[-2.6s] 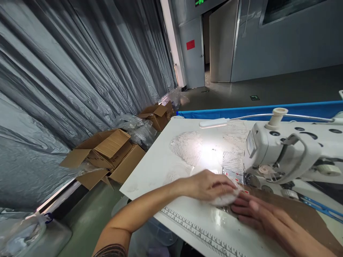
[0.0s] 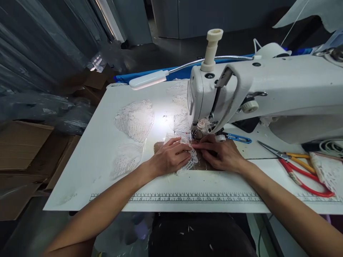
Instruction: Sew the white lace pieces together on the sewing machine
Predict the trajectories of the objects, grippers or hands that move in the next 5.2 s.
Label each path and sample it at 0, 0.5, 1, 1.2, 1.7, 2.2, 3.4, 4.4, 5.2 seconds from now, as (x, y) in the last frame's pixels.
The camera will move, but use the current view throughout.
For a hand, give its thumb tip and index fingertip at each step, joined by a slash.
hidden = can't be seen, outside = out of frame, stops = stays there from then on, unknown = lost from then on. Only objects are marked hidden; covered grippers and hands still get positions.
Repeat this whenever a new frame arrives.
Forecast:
white lace piece: (185, 153) (185, 153) (185, 153) (185, 152) (186, 153) (183, 147) (181, 142) (181, 136) (181, 132)
left hand: (190, 158)/(191, 158) (191, 157)/(193, 157) (191, 157)/(191, 156) (191, 154)/(189, 151) (190, 155)/(191, 148) (190, 151)/(193, 144) (189, 147)/(192, 140) (189, 143)/(192, 140) (192, 145)/(193, 145)
right hand: (204, 151)/(194, 146) (202, 154)/(192, 147) (205, 159)/(192, 157) (205, 160)/(192, 158) (203, 161)/(192, 158) (201, 159)/(191, 155) (202, 155)/(191, 151) (201, 152)/(192, 144) (220, 137)/(215, 133)

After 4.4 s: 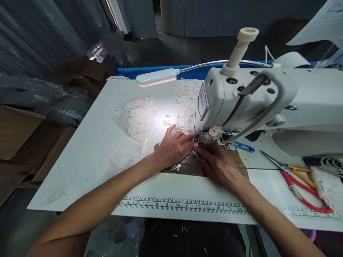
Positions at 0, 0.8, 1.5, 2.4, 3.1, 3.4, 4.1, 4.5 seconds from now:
white lace piece: (183, 138) (186, 136) (185, 134) (185, 132) (184, 134) (183, 133) (182, 132) (182, 129)
left hand: (192, 147)/(195, 144) (195, 150)/(196, 150) (194, 151)/(194, 150) (192, 148)/(190, 150) (191, 151)/(192, 151) (191, 150)/(190, 151) (191, 151)/(192, 153) (191, 150)/(190, 149)
right hand: (203, 158)/(194, 149) (225, 144)/(220, 139) (231, 150)/(228, 141) (205, 154)/(197, 145) (207, 154)/(198, 145) (207, 157)/(195, 149) (203, 158)/(194, 150) (204, 156)/(195, 148)

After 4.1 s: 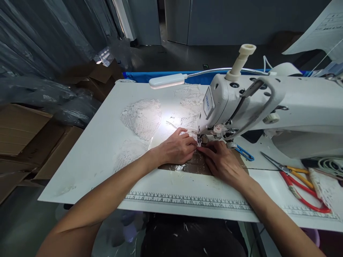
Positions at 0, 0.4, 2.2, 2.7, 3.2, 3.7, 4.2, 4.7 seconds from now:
white lace piece: (187, 131) (187, 129) (192, 118) stops
white lace piece: (130, 153) (130, 153) (130, 153) (133, 155) (196, 215) (186, 161) (188, 161) (189, 163)
left hand: (195, 150)/(196, 152) (195, 149)/(194, 148) (132, 143)/(129, 141) (137, 148)/(138, 146) (195, 191)/(197, 175) (175, 142)/(176, 136) (199, 152)/(199, 152) (195, 156)/(195, 152)

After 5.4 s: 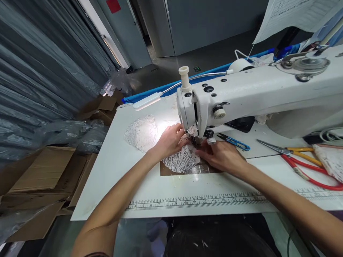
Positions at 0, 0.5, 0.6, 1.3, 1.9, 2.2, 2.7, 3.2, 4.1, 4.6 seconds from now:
white lace piece: (181, 158) (180, 152) (181, 151) (180, 152) (181, 153) (180, 153) (180, 152) stops
left hand: (188, 141)/(188, 138) (190, 162)/(188, 163) (191, 162)/(190, 162) (191, 162)/(192, 163) (196, 166)/(194, 165) (193, 164)/(192, 164) (190, 160)/(191, 159) (191, 161)/(192, 160) stops
right hand: (196, 154)/(200, 150) (202, 154)/(194, 148) (206, 153)/(197, 151) (206, 165)/(194, 163) (200, 157)/(192, 151) (206, 153)/(197, 144) (206, 157)/(195, 152) (205, 165)/(194, 163) (206, 153)/(195, 146) (206, 155)/(195, 150)

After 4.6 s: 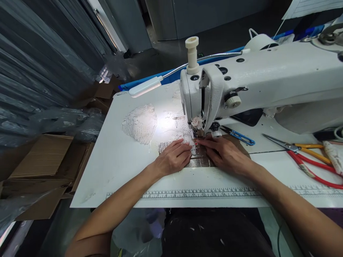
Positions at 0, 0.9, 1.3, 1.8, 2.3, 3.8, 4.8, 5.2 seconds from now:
white lace piece: (179, 143) (182, 144) (183, 143) (183, 142) (184, 140) (183, 135) stops
left hand: (191, 155)/(192, 156) (191, 157)/(189, 145) (190, 156)/(188, 145) (191, 154)/(189, 141) (193, 153)/(191, 140) (193, 148)/(193, 138) stops
right hand: (208, 149)/(196, 142) (203, 156)/(193, 154) (203, 156)/(193, 154) (204, 156)/(194, 154) (204, 155)/(194, 153) (203, 153)/(193, 150) stops

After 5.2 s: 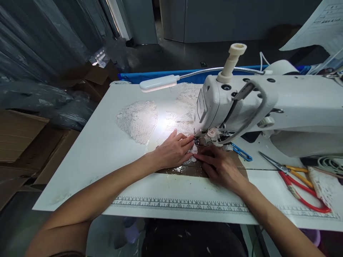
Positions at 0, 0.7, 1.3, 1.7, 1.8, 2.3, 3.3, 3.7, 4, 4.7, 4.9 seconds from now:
white lace piece: (185, 140) (185, 138) (184, 133) (184, 134) (184, 135) (183, 133) (184, 134) (185, 134) (185, 135) (186, 130) (187, 130)
blue thread snips: (241, 152) (241, 152) (241, 152) (241, 152) (241, 152) (241, 152) (241, 152) (241, 152) (240, 151) (207, 143) (202, 145)
left hand: (194, 155)/(195, 145) (193, 154)/(195, 148) (196, 148)/(192, 143) (193, 151)/(193, 150) (193, 153)/(193, 154) (193, 148)/(193, 150) (195, 153)/(193, 153) (195, 153)/(196, 152) (194, 152)/(195, 154) (193, 144)/(192, 130) (191, 143)/(192, 127)
right hand: (204, 164)/(193, 156) (205, 162)/(194, 156) (206, 157)/(197, 147) (212, 152)/(208, 145) (211, 153)/(207, 147) (203, 160)/(195, 152) unknown

